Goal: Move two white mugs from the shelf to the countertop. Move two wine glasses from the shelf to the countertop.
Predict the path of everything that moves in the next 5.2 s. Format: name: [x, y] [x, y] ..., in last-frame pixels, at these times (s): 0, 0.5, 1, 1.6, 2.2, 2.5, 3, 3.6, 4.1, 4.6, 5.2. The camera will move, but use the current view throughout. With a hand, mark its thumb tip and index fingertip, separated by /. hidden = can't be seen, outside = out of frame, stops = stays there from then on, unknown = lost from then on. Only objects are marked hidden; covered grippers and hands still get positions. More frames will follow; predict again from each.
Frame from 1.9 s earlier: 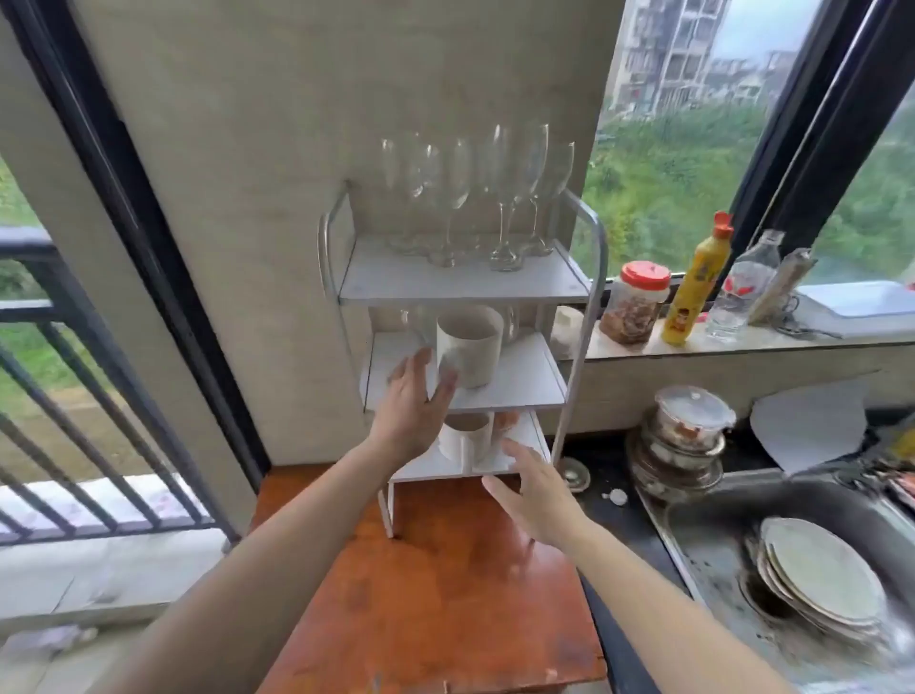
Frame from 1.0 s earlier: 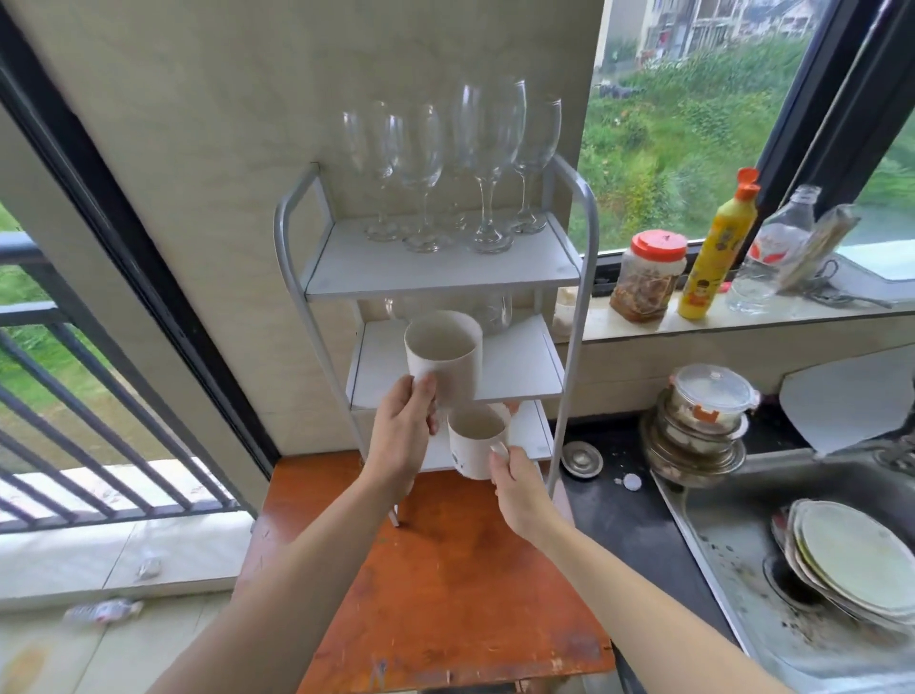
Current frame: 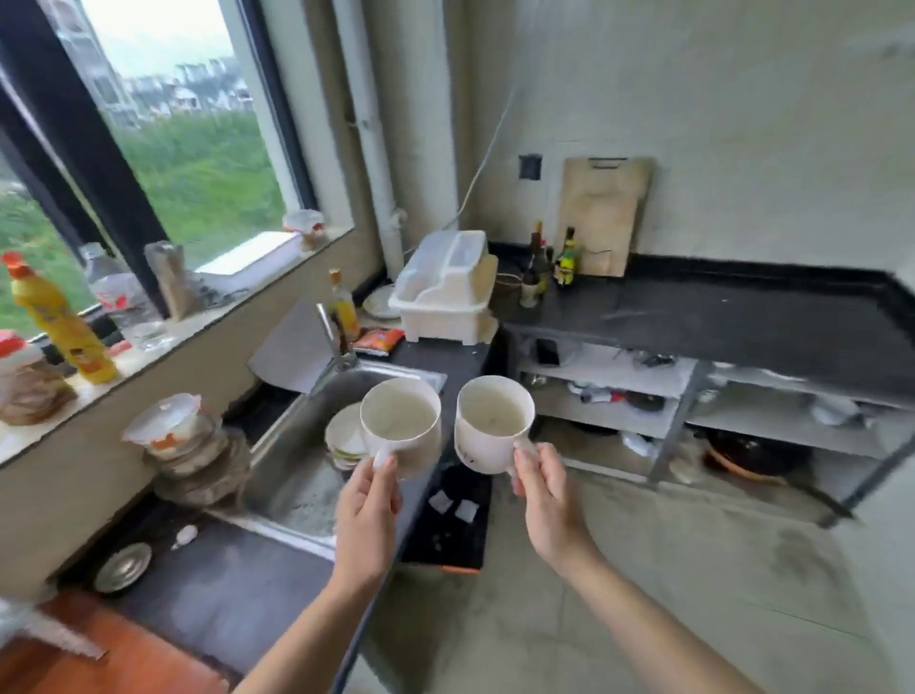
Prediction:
white ceramic mug: [402, 424] [803, 351] [912, 263] outside [869, 266] [862, 270] [860, 274] [856, 265] [856, 264] outside hidden
white ceramic mug: [493, 424] [879, 366] outside outside [912, 273] [907, 274] [905, 278] [894, 269] [894, 266] outside hidden
left hand: [393, 458]/[398, 490] [769, 374]/[755, 407] [889, 286]/[882, 310] [899, 263]/[905, 273] [857, 271]/[865, 277] [855, 274]/[861, 280] [855, 280]/[863, 288] [847, 279]/[856, 281] [853, 276]/[850, 285] [889, 135]/[871, 129] [757, 152]/[735, 128]
right hand: [519, 453]/[522, 481] [884, 404]/[884, 435] outside outside [913, 284]/[900, 288] [909, 284]/[896, 287] [913, 290]/[899, 296] [906, 285]/[894, 292] [907, 283]/[893, 290] outside [784, 140]/[780, 113]

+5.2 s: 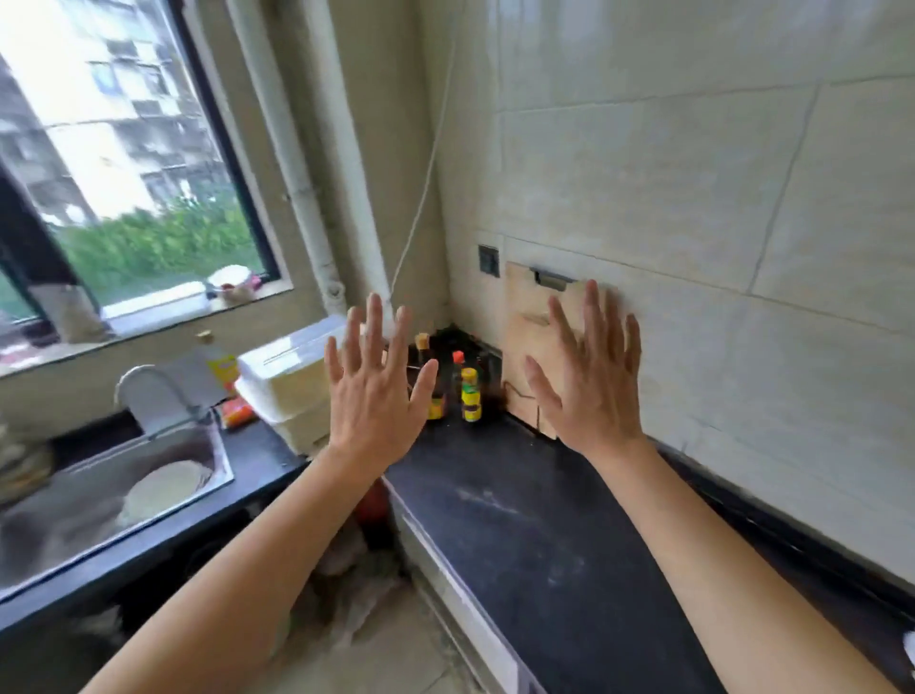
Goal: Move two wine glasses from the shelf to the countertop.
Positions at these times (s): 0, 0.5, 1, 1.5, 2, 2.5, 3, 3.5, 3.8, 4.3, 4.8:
slim wine glass: hidden hidden outside outside outside outside outside outside outside outside [89, 383]
large wine glass: hidden hidden outside outside outside outside outside outside outside outside [164, 472]
left hand: [431, 368]/[403, 316] outside outside outside outside outside outside outside outside outside [152, 378]/[187, 340]
right hand: [529, 356]/[554, 298] outside outside outside outside outside outside outside outside outside [188, 449]/[222, 421]

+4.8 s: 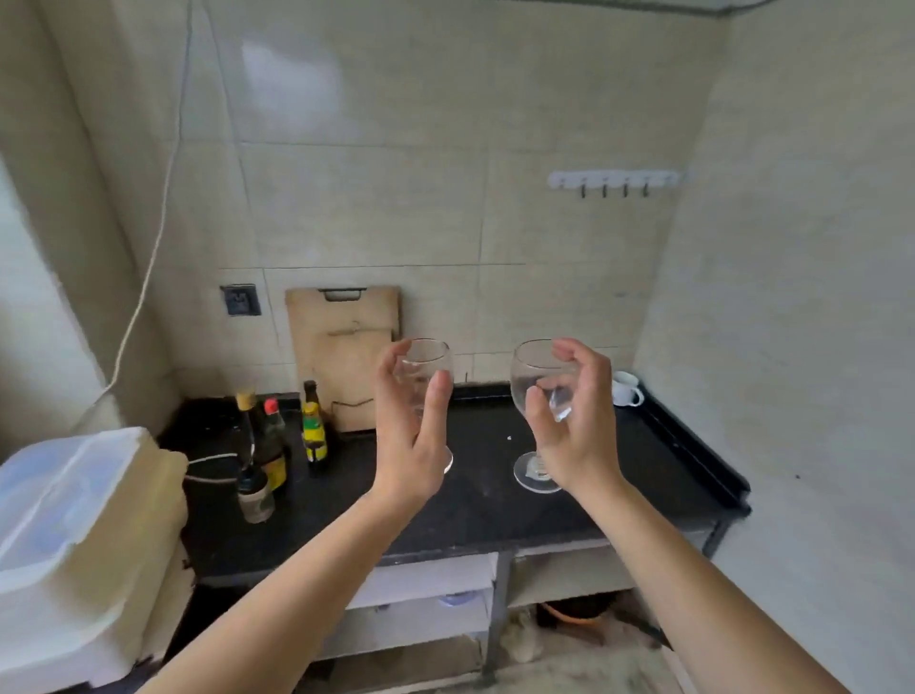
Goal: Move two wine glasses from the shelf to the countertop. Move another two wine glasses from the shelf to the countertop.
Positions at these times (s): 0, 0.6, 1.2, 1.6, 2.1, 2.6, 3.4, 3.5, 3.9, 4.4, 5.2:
slim wine glass: [426, 393] [579, 332] [588, 317] [559, 351] [547, 379] [549, 386] stops
large wine glass: [543, 405] [662, 354] [633, 327] [605, 350] [578, 369] [577, 377] stops
left hand: [444, 372]/[414, 340] [596, 325]/[582, 307] [605, 305]/[586, 287] [574, 339]/[556, 330] [560, 369]/[545, 359] [560, 375]/[546, 364] [521, 238]/[508, 217] [508, 239]/[492, 215] [427, 265]/[393, 230] unknown
right hand: [531, 388]/[552, 345] [655, 337]/[677, 321] [625, 315]/[643, 300] [598, 336]/[606, 331] [575, 362]/[581, 352] [576, 370]/[582, 359] [556, 238]/[559, 216] [540, 235]/[542, 210] [456, 243]/[448, 202] outside unknown

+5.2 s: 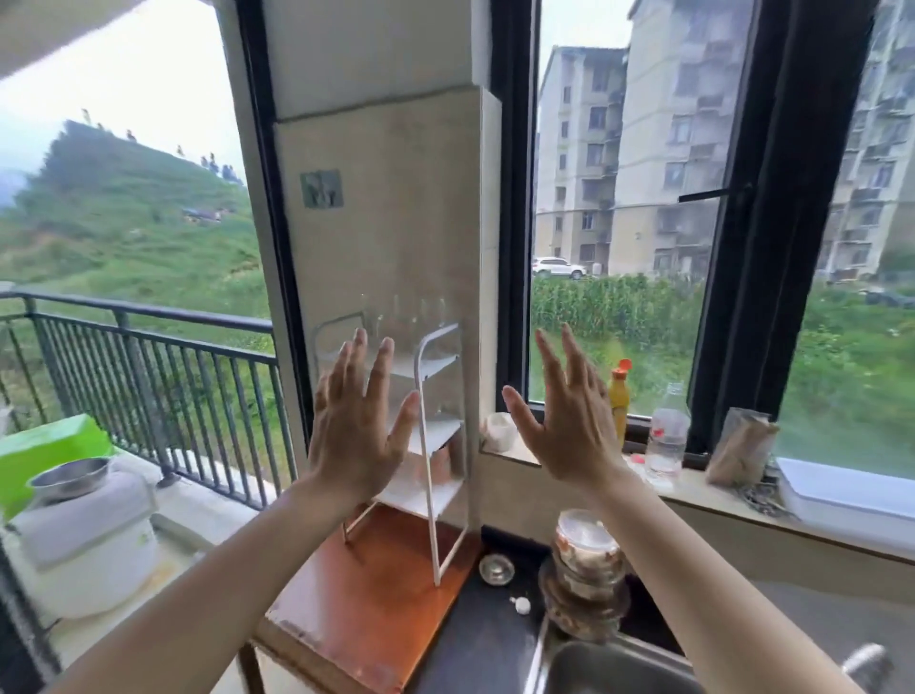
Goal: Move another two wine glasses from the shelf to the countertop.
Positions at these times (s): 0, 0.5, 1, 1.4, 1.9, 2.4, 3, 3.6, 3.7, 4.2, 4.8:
clear wine glass: [372, 322] [372, 322] [372, 322] [360, 301] [399, 262] [606, 371] hidden hidden hidden hidden hidden
clear wine glass: [433, 326] [433, 326] [433, 326] [418, 307] [472, 283] [742, 442] hidden hidden hidden hidden hidden
left hand: [412, 396]/[385, 345] [381, 326]/[355, 294] [387, 308]/[371, 291] [367, 293]/[355, 282] [410, 264]/[380, 236] [633, 385]/[625, 341] unknown
right hand: [507, 389]/[541, 330] [428, 322]/[454, 292] [411, 306]/[435, 288] [398, 291]/[423, 269] [447, 278]/[484, 243] [692, 415]/[789, 389] unknown

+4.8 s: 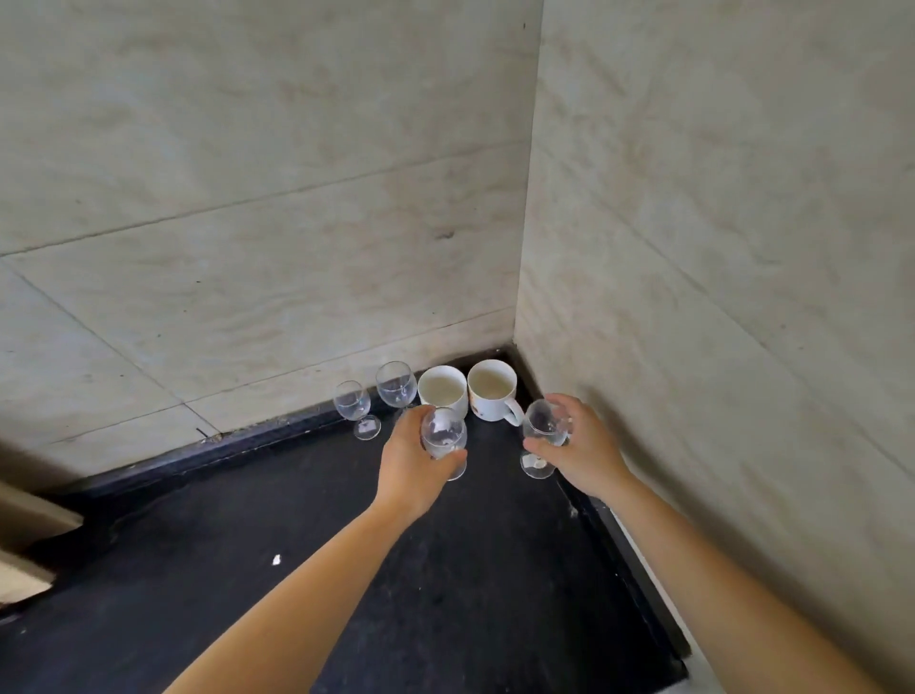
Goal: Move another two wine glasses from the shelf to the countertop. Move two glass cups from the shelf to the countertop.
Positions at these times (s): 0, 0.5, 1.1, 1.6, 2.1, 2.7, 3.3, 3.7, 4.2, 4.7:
clear wine glass: [445, 439] [473, 432] [483, 427] stops
clear wine glass: [545, 434] [533, 427] [531, 423] [517, 418] stops
left hand: [468, 452]/[441, 412] [489, 441]/[471, 408] [493, 437]/[472, 389] [276, 229]/[238, 180] unknown
right hand: [526, 444]/[541, 400] [518, 428]/[531, 402] [515, 436]/[534, 399] [419, 230]/[446, 171] outside unknown

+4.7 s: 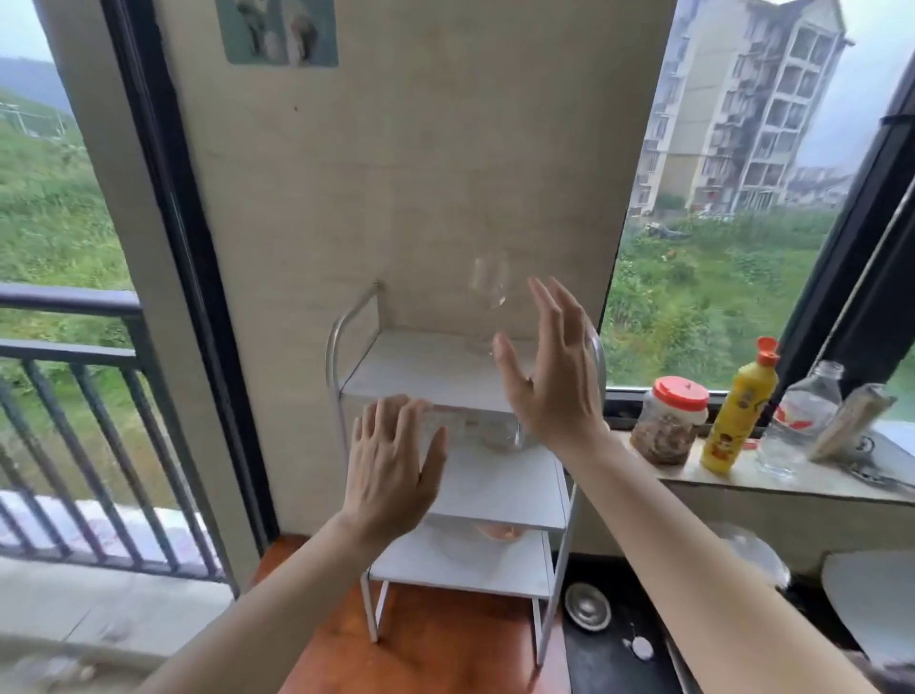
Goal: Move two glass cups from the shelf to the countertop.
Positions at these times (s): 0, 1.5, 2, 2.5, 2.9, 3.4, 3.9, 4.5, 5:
ribbed glass cup: hidden [415, 476] [512, 548] hidden hidden hidden hidden hidden hidden
smooth glass cup with handle: [502, 432] [507, 475] [650, 623] hidden hidden hidden hidden hidden hidden
left hand: [438, 428]/[424, 408] [402, 486]/[406, 526] [507, 589]/[518, 649] unknown
right hand: [503, 333]/[536, 280] [521, 484]/[507, 509] [697, 668]/[661, 690] unknown

